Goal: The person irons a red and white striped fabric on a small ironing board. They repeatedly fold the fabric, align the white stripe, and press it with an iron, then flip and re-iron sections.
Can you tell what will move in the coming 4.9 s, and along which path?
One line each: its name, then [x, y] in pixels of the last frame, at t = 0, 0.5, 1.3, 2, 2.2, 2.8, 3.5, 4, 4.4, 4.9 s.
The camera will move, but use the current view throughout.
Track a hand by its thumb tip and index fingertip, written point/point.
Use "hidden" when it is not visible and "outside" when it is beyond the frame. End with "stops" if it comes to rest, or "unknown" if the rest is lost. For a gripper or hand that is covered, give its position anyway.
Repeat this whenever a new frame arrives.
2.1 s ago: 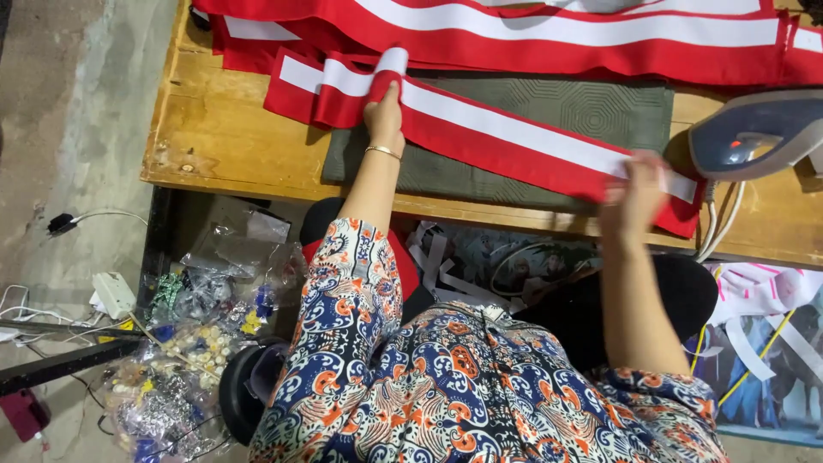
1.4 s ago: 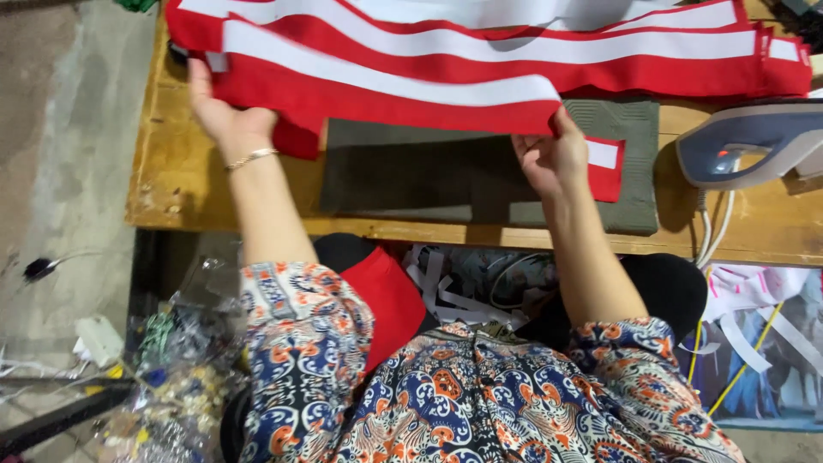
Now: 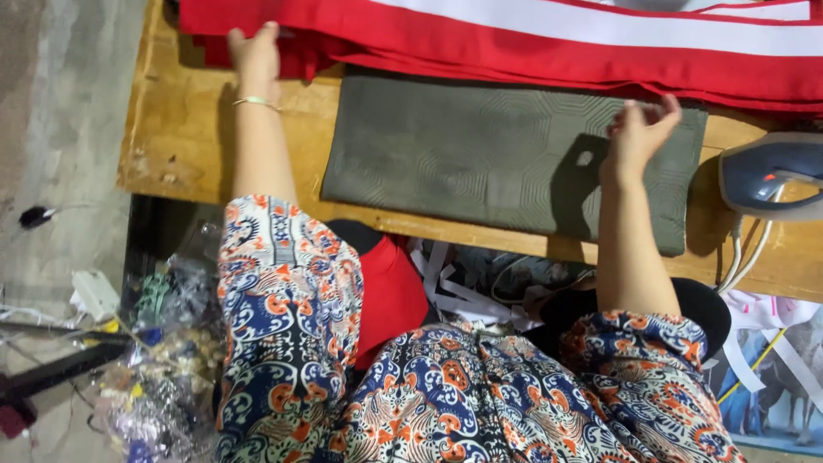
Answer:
red fabric strip with white stripe: [514, 35] [514, 35] outside outside [502, 17] [510, 43] [560, 129] [566, 128] [568, 140] [568, 140]
blue and white electric iron: [775, 176] [775, 176] [775, 176] [775, 176] [775, 176] [775, 176] [775, 176] [775, 176] [775, 176] [764, 162]
left hand: [272, 22]/[239, 26] [346, 9]/[346, 2] outside/[339, 23] outside/[355, 5] [374, 24]/[375, 32] [403, 120]/[397, 119] [351, 105]/[346, 103] [330, 114]/[318, 125] [422, 104]/[393, 81] [504, 155]/[493, 119]
right hand: [632, 103]/[660, 95] [508, 154]/[507, 150] [493, 159]/[492, 155] [488, 164]/[487, 161] [479, 136]/[468, 154] [500, 70]/[506, 69] [570, 144]/[582, 138] [488, 147]/[502, 124] [714, 186]/[744, 213] [757, 170]/[788, 183]

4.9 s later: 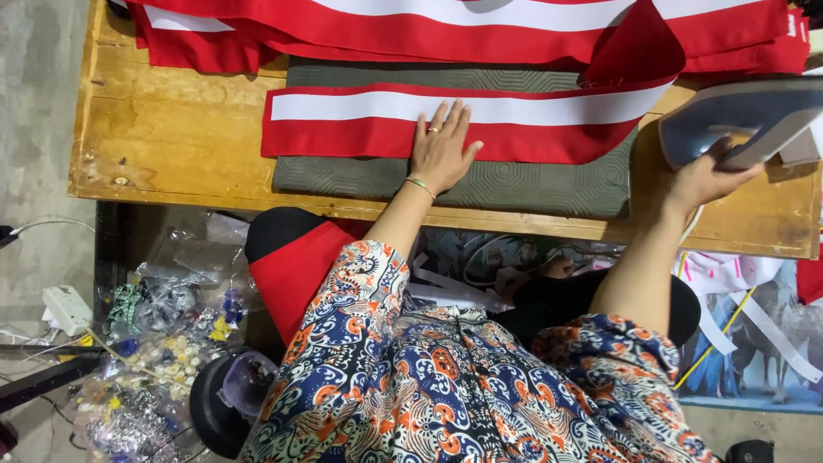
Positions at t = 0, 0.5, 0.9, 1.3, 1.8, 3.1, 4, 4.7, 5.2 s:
red fabric strip with white stripe: [540, 122] [516, 112] [427, 114] [407, 118] [482, 121] [425, 129] [545, 127] [447, 124] [553, 125]
blue and white electric iron: [738, 123] [700, 67] [504, 116] [473, 104] [565, 115] [506, 124] [413, 107] [532, 119] [390, 108]
left hand: [481, 140]/[468, 104] [352, 97]/[343, 81] [333, 102]/[300, 79] [311, 108]/[294, 88] [290, 99]/[292, 99] [301, 106]/[305, 104] [296, 102]/[304, 99] [296, 97]/[300, 100] [299, 93]/[304, 99]
right hand: [733, 137]/[764, 147] [688, 44]/[722, 45] [493, 105]/[525, 79] [466, 98]/[504, 77] [551, 108]/[595, 93] [492, 129]/[524, 97] [387, 109]/[414, 82] [523, 121]/[563, 95] [371, 110]/[396, 79]

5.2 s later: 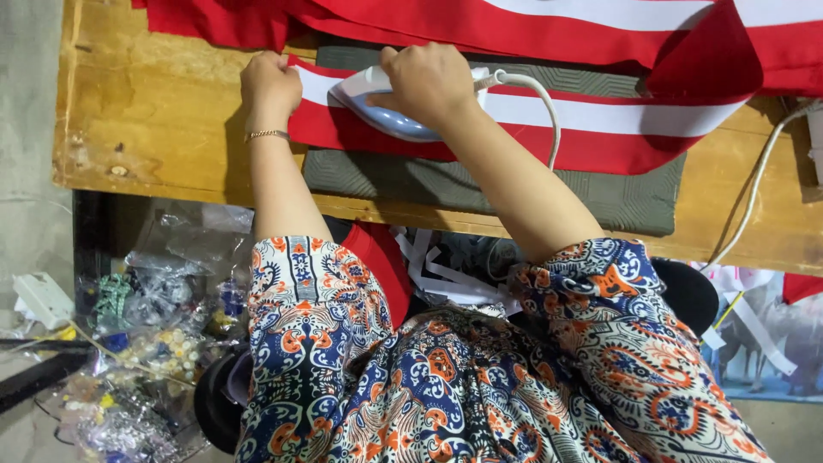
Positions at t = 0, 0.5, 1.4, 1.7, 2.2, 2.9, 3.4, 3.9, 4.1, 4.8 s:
red fabric strip with white stripe: [566, 129] [482, 119] [562, 125] [476, 110] [420, 114] [612, 126] [450, 110] [566, 119] [424, 103] [590, 119]
blue and white electric iron: [396, 103] [592, 126] [423, 105] [576, 120] [519, 115] [480, 111] [554, 112] [427, 104] [517, 110] [458, 98]
left hand: [286, 72]/[292, 78] [292, 72]/[292, 69] [304, 61]/[295, 58] [302, 60]/[290, 62] [299, 59]/[291, 55] [294, 60]/[286, 56] [279, 71]/[296, 53] [281, 68]/[298, 50] [276, 67]/[292, 48] [275, 68]/[291, 49]
right hand: [370, 100]/[400, 66] [570, 123]/[618, 101] [394, 106]/[426, 75] [554, 116]/[599, 93] [493, 115]/[533, 86] [455, 108]/[493, 83] [531, 110]/[573, 81] [400, 103]/[431, 68] [491, 106]/[528, 81] [432, 98]/[469, 66]

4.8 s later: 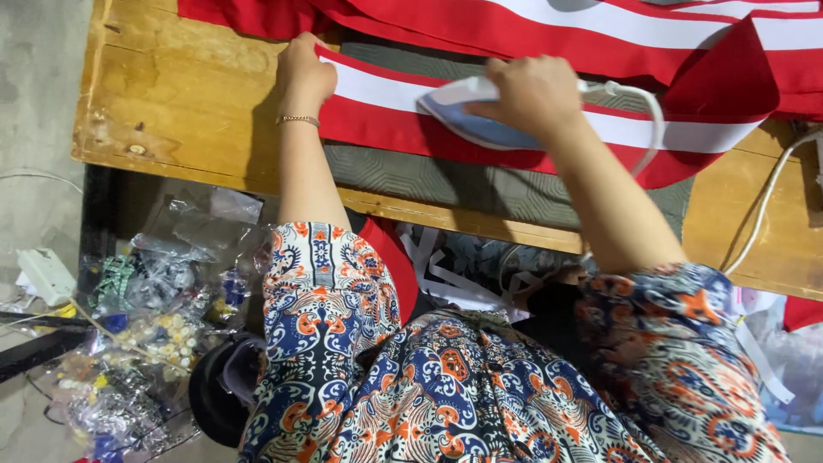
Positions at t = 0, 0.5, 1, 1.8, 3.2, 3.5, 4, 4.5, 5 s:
red fabric strip with white stripe: [617, 141] [584, 137] [518, 127] [591, 134] [622, 135] [595, 135] [514, 120] [602, 135] [510, 118]
blue and white electric iron: [489, 112] [455, 107] [622, 137] [461, 107] [503, 113] [463, 112] [620, 129] [474, 111] [609, 130]
left hand: [310, 70]/[327, 53] [316, 64]/[334, 51] [316, 67]/[336, 52] [318, 65]/[332, 50] [333, 66]/[327, 67] [329, 67]/[333, 61] [320, 71]/[327, 66] [318, 69]/[330, 61] [308, 68]/[321, 49]
right hand: [463, 110]/[502, 82] [429, 92]/[468, 75] [602, 123]/[649, 111] [433, 93]/[468, 72] [473, 112]/[509, 86] [436, 108]/[468, 79] [598, 118]/[650, 103] [448, 107]/[479, 77] [588, 113]/[633, 105]

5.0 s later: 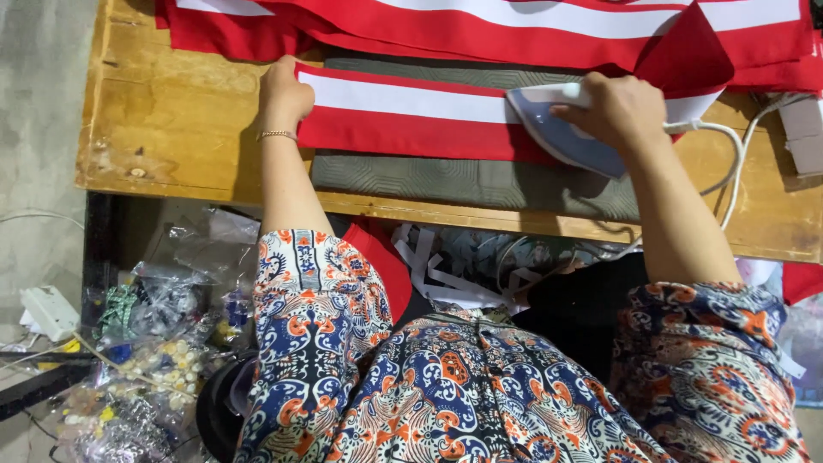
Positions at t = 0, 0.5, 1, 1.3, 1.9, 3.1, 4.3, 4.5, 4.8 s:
red fabric strip with white stripe: [482, 121] [482, 100] [430, 93] [430, 89] [598, 84] [567, 110] [546, 112] [513, 18] [505, 63]
blue and white electric iron: [576, 123] [583, 108] [508, 46] [514, 35] [534, 96] [785, 173] [689, 111] stops
left hand: [283, 90]/[295, 72] [331, 72]/[332, 61] [369, 84]/[368, 75] [370, 82]/[368, 70] [419, 133]/[404, 112] [387, 137]/[386, 132] [304, 39]/[299, 46] outside [211, 3]/outside
right hand: [553, 109]/[596, 97] [571, 89]/[621, 85] [476, 77]/[517, 59] [478, 79]/[516, 57] [477, 99]/[514, 83] [696, 173]/[733, 165] [614, 91]/[600, 98] [642, 73]/[641, 68] [594, 94]/[591, 102]

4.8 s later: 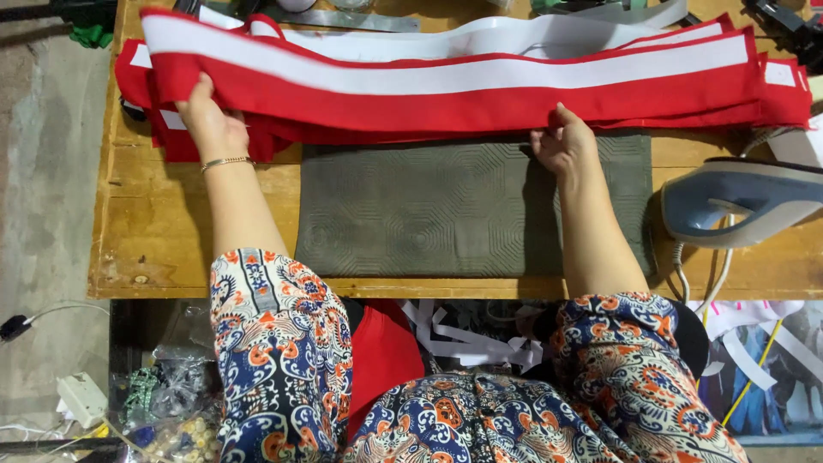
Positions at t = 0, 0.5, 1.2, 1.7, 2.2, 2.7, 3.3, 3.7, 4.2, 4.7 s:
red fabric strip with white stripe: [457, 87] [453, 81] hidden hidden hidden hidden [397, 10] stops
plain red fabric strip: [383, 350] [383, 350] [383, 350] [334, 256] [372, 215] [340, 159] [224, 63] [265, 119] [248, 76] [264, 107]
left hand: [207, 74]/[188, 72] [226, 77]/[227, 76] [370, 202]/[360, 198] [325, 201]/[332, 203] [381, 216]/[369, 218] [241, 93]/[245, 93] [69, 51]/[60, 49] [194, 120]/[191, 121] [75, 58]/[84, 52] [183, 131]/[174, 132]
right hand: [556, 105]/[554, 112] [557, 122]/[571, 119] [392, 254]/[387, 239] [365, 232]/[360, 215] [397, 149]/[394, 135] [367, 216]/[363, 180] [490, 133]/[487, 113] [515, 143]/[530, 109] [550, 135]/[556, 121] [559, 145]/[555, 132]

